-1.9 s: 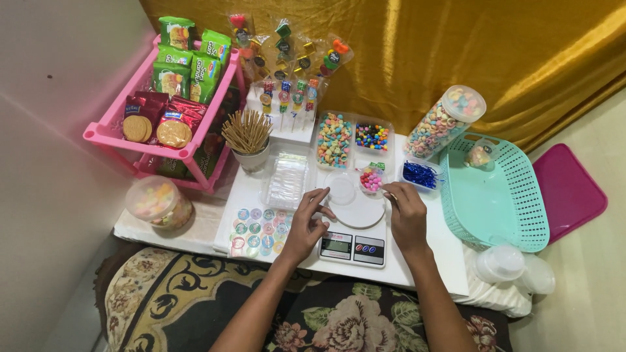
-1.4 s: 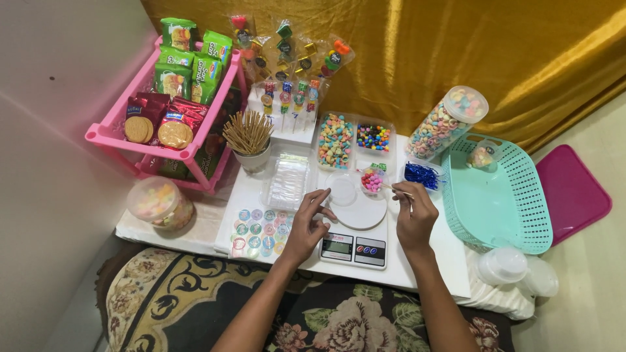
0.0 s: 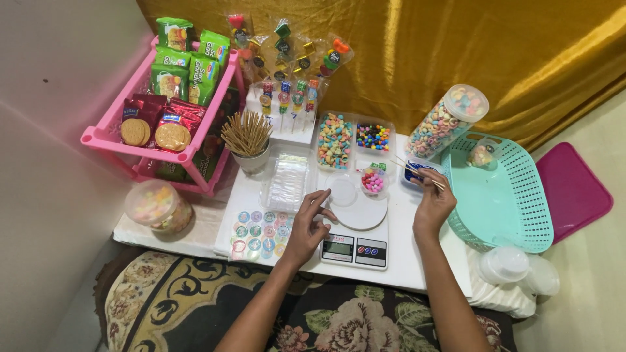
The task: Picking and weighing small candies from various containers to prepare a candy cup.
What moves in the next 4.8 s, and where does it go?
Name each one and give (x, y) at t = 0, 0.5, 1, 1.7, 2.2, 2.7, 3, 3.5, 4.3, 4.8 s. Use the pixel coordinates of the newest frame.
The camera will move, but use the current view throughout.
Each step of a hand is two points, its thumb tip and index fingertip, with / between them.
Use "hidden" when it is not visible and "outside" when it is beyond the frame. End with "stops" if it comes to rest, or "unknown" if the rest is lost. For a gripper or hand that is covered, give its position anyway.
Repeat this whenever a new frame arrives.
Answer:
thin wooden picking sticks: (415, 170) (404, 138) (393, 134) (385, 130) (390, 131) (387, 131) (387, 132) (403, 135) (397, 193) (397, 193)
right hand: (431, 174)/(421, 172) (406, 134)/(398, 134) (394, 133)/(388, 131) (388, 130)/(383, 125) (394, 130)/(389, 125) (387, 131)/(382, 126) (385, 131)/(380, 127) (407, 135)/(400, 131) (403, 192)/(394, 192) (401, 194)/(392, 192)

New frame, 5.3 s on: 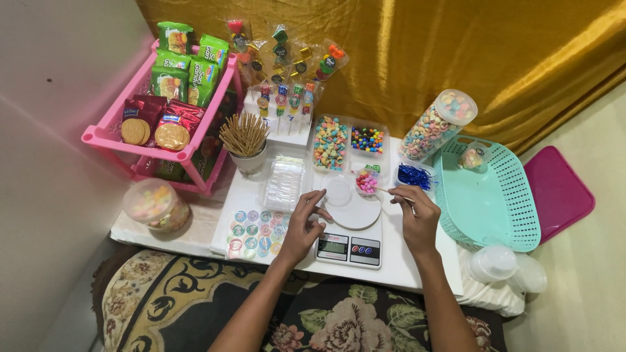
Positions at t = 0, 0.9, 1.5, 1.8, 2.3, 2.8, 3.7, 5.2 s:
small clear candy cup with hinged lid: (367, 183) (367, 183) (367, 183) (367, 183) (367, 183) (367, 183) (402, 222) (400, 232)
thin wooden picking sticks: (393, 194) (394, 205) (403, 209) (406, 208) (413, 210) (438, 194) (453, 241) (453, 241)
left hand: (325, 226)/(327, 190) (328, 228)/(328, 192) (332, 234)/(332, 194) (335, 238)/(333, 195) (334, 238)/(337, 198) (336, 241)/(337, 200) (347, 271)/(357, 258) (326, 266)/(316, 246)
right hand: (397, 192)/(388, 192) (382, 205)/(375, 199) (385, 206)/(376, 200) (384, 205)/(378, 201) (387, 205)/(381, 205) (368, 201)/(387, 179) (387, 226)/(416, 213) (383, 237)/(415, 223)

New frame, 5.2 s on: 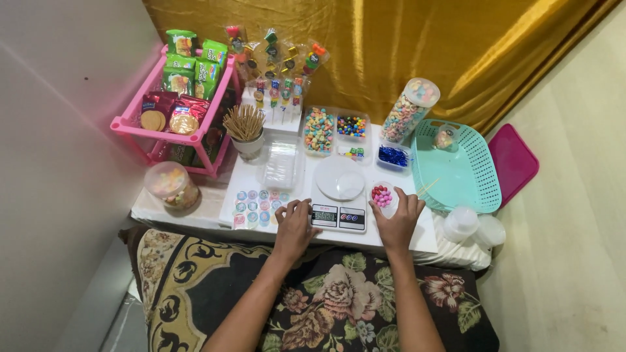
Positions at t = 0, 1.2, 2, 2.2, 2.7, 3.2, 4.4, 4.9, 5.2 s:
small clear candy cup with hinged lid: (382, 197) (362, 193) (343, 177) (343, 177) (343, 177) (343, 177) (347, 178) (354, 177) (355, 176)
left hand: (321, 229)/(312, 211) (328, 225)/(312, 214) (326, 223)/(311, 215) (325, 223)/(311, 214) (324, 224)/(315, 209) (322, 224)/(315, 203) (350, 199)/(343, 165) (350, 183)/(361, 162) (350, 181)/(364, 164)
right hand: (368, 202)/(394, 188) (350, 199)/(371, 184) (359, 196)/(375, 180) (377, 199)/(377, 194) (377, 198)/(374, 195) (378, 200)/(375, 197) (386, 206)/(372, 194) (381, 206)/(373, 195) (379, 205)/(373, 193)

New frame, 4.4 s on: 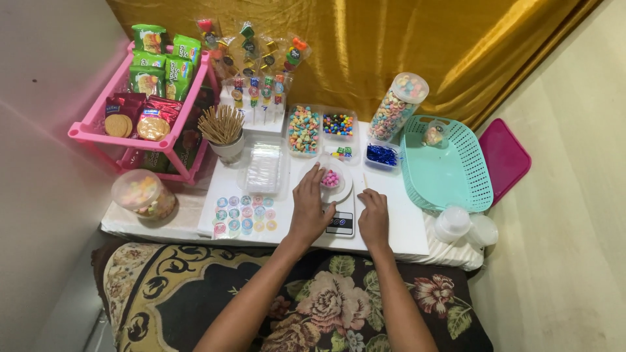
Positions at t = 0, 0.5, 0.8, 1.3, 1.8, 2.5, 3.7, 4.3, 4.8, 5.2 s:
small clear candy cup with hinged lid: (331, 180) (338, 178) (340, 177) (337, 180) (341, 203) (340, 209) (335, 210) (331, 202) (339, 211) (336, 212)
left hand: (333, 203)/(325, 168) (333, 186)/(345, 163) (334, 183)/(347, 166) (338, 185)/(349, 173) (339, 207)/(353, 194) (327, 218)/(336, 196) (331, 219)/(333, 195) (318, 214)/(328, 197) (332, 226)/(334, 196) (330, 220)/(336, 196)
right hand: (371, 209)/(357, 196) (367, 209)/(357, 197) (364, 207)/(358, 195) (363, 205)/(357, 194) (343, 207)/(346, 178) (335, 213)/(350, 197) (335, 217)/(344, 196) (327, 220)/(340, 195) (330, 218)/(342, 196) (335, 220)/(341, 197)

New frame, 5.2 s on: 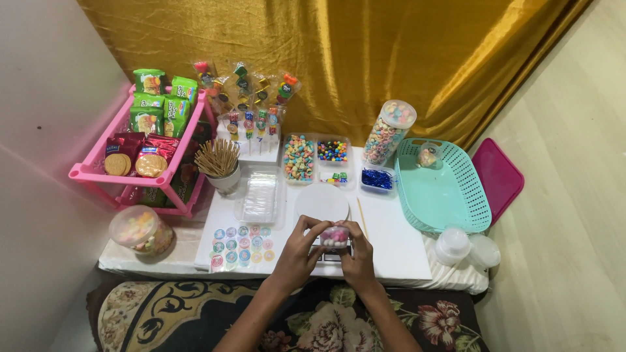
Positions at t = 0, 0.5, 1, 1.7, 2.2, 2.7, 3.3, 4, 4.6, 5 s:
small clear candy cup with hinged lid: (335, 238) (335, 238) (336, 234) (332, 229) (331, 226) (324, 223) (323, 213) (325, 205) stops
left hand: (328, 247)/(333, 223) (324, 250)/(334, 224) (324, 246)/(328, 219) (322, 242)/(325, 225) (325, 243)/(326, 219) (319, 238)/(319, 215) (317, 242)/(314, 210) (297, 244)/(310, 214) (297, 241)/(310, 218) (292, 227)/(303, 218)
right hand: (334, 246)/(338, 223) (330, 243)/(339, 227) (333, 242)/(342, 223) (332, 244)/(344, 220) (332, 245)/(341, 228) (330, 235)/(333, 228) (327, 231)/(330, 219) (329, 229)/(333, 206) (338, 227)/(344, 207) (366, 219)/(374, 206)

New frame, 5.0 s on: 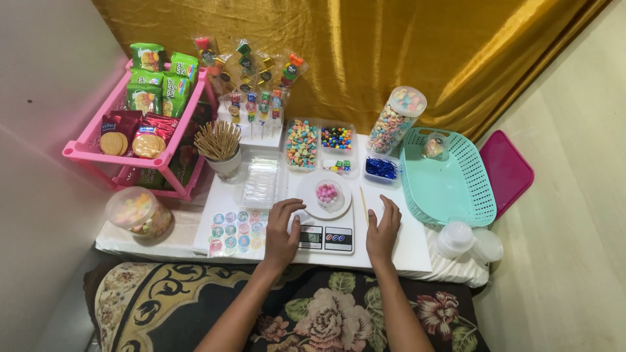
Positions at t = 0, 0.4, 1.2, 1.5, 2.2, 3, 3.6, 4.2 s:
left hand: (295, 216)/(307, 207) (267, 195)/(279, 188) (256, 238)/(260, 219) (257, 236)/(261, 224) (247, 231)/(253, 223) (245, 242)/(250, 240) (241, 242)/(243, 240) (295, 205)/(303, 197)
right hand: (371, 209)/(379, 196) (375, 211)/(379, 201) (370, 215)/(371, 206) stops

